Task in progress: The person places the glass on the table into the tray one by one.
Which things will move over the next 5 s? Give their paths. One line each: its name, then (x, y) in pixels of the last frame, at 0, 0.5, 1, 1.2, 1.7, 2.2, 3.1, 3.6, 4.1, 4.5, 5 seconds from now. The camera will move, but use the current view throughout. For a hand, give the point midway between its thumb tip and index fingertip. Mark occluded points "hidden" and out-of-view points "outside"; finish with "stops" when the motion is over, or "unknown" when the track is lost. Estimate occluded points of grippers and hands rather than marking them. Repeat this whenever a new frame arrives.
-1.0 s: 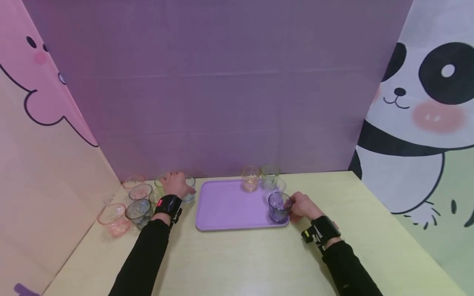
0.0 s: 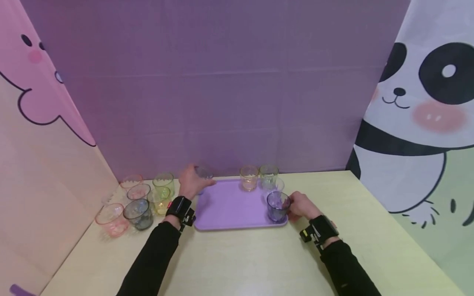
blue glass: (203, 179) (221, 189) (237, 191) (242, 191) (248, 192) (251, 193) stops
left hand: (208, 174) (228, 184) (242, 185) (247, 186) (251, 186) (252, 188) unknown

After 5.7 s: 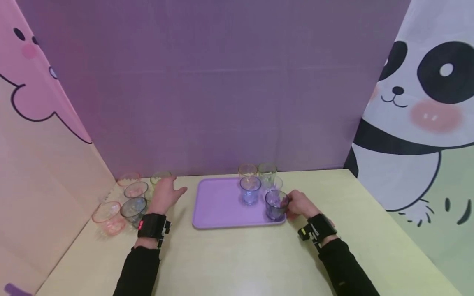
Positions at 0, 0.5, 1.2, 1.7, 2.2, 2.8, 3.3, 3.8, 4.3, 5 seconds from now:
yellow glass: (158, 200) (158, 200) (160, 200) (163, 189) (173, 182) (193, 186) (216, 193) (238, 205) (246, 208) (251, 209)
left hand: (183, 183) (165, 190) (164, 197) (168, 183) (179, 176) (201, 181) (225, 187) (246, 199) (252, 204) (255, 206)

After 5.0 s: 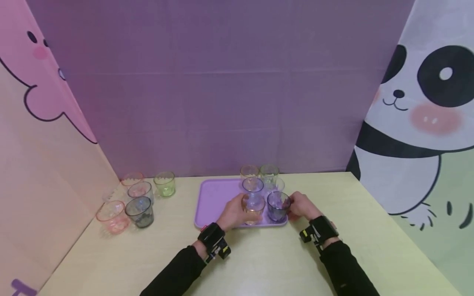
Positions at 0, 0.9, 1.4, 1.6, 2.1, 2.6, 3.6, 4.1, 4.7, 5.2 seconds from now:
green glass: (165, 184) (165, 184) (165, 184) (165, 184) (165, 184) (165, 184) (173, 178) (177, 175) (199, 178) (214, 180)
left hand: (257, 207) (257, 207) (255, 207) (250, 209) (229, 193) (200, 178) (163, 175) (178, 174) (202, 171) (218, 174)

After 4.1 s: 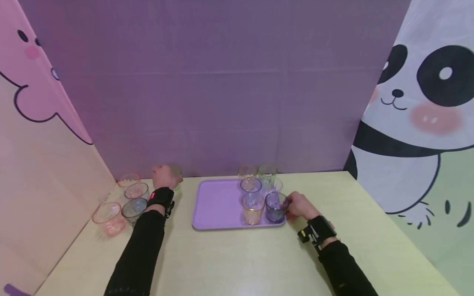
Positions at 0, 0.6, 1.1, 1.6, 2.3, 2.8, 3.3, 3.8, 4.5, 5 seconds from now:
green glass: (174, 176) (196, 179) (211, 181) (220, 179) (228, 180) stops
left hand: (176, 175) (199, 171) (216, 174) (226, 174) (231, 174) (230, 176) (229, 179) (227, 181) (218, 177) (207, 182)

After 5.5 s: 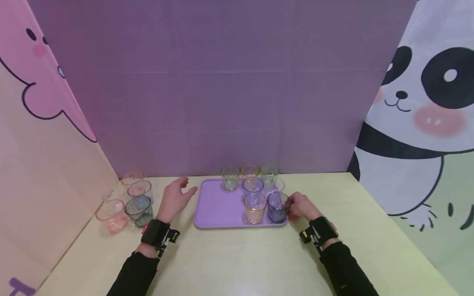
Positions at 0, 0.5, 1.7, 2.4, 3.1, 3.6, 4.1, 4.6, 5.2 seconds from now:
dark gray glass: (139, 211) (139, 211) (143, 214) (150, 208) (171, 195) (188, 191) (213, 189) (226, 190) (230, 192)
left hand: (194, 183) (169, 186) (149, 203) (156, 199) (180, 187) (195, 182) (219, 183) (232, 185) (235, 188)

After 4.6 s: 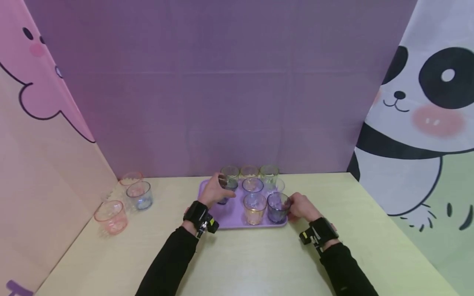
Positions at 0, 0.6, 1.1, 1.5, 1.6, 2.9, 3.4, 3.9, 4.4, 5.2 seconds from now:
left hand: (231, 185) (234, 188) (234, 191) (236, 192) (236, 192) (197, 178) (163, 180) (149, 185) (149, 188) (148, 188)

